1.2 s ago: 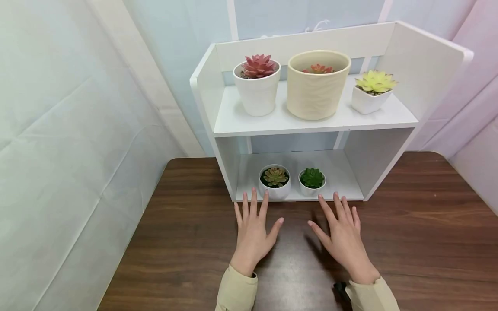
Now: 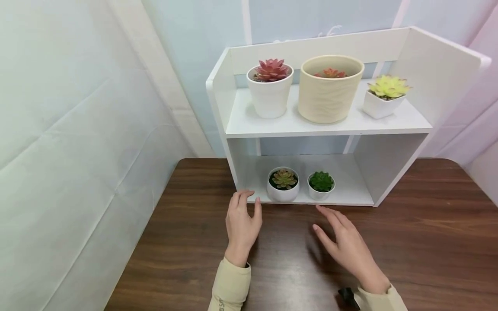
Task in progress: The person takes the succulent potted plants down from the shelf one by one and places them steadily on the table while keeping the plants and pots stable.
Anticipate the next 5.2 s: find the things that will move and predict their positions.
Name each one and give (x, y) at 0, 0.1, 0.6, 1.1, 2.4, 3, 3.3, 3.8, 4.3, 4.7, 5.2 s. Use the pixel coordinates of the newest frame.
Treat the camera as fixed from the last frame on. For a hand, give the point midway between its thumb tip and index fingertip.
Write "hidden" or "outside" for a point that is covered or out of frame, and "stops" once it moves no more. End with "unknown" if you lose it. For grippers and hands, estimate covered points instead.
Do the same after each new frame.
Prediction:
left hand: (260, 197) (256, 195) (239, 182) (234, 164) (240, 151) stops
right hand: (321, 218) (319, 218) (314, 220) (312, 221) (307, 221) (307, 195) (314, 178) (309, 144) (295, 122) (285, 106) (281, 100)

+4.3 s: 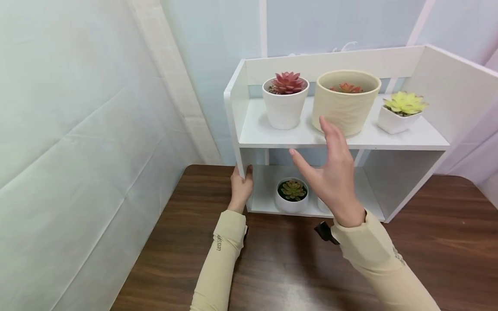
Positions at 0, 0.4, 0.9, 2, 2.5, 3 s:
right hand: (311, 134) (301, 117) (296, 111) (294, 105) (293, 103) (289, 105)

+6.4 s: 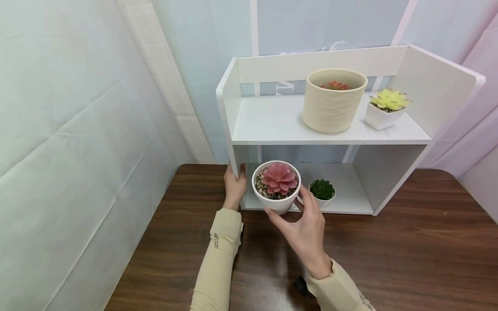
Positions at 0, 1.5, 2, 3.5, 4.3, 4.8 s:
white round pot with pink succulent: (276, 187) (273, 213) (271, 219) (273, 222) (277, 225) (277, 223)
right hand: (285, 197) (283, 224) (281, 228) (284, 230) stops

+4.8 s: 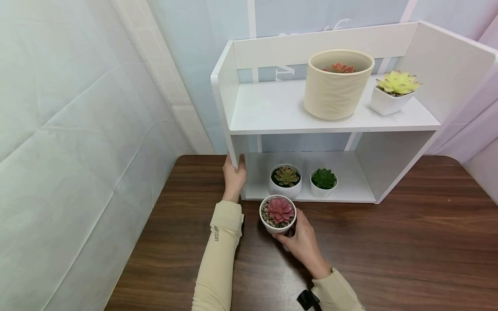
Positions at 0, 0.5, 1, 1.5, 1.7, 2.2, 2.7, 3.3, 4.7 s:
right hand: (288, 224) (288, 223) (289, 222) (295, 213) (300, 206) (312, 187) (323, 173) (338, 151) (349, 113)

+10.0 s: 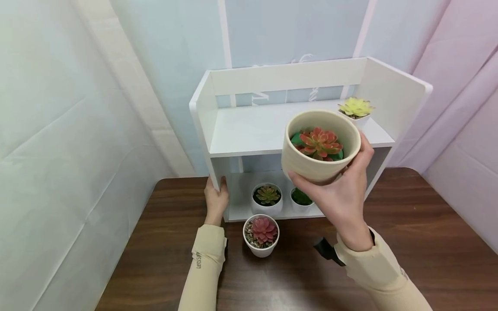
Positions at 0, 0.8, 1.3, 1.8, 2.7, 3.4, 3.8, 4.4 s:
large cream pot with red-orange succulent: (321, 147) (318, 175) (316, 190) (313, 203) (308, 220) (305, 225) (302, 227) (300, 229)
right hand: (325, 153) (323, 182) (322, 198) (320, 210) (317, 227) (314, 231) (312, 232) (311, 234)

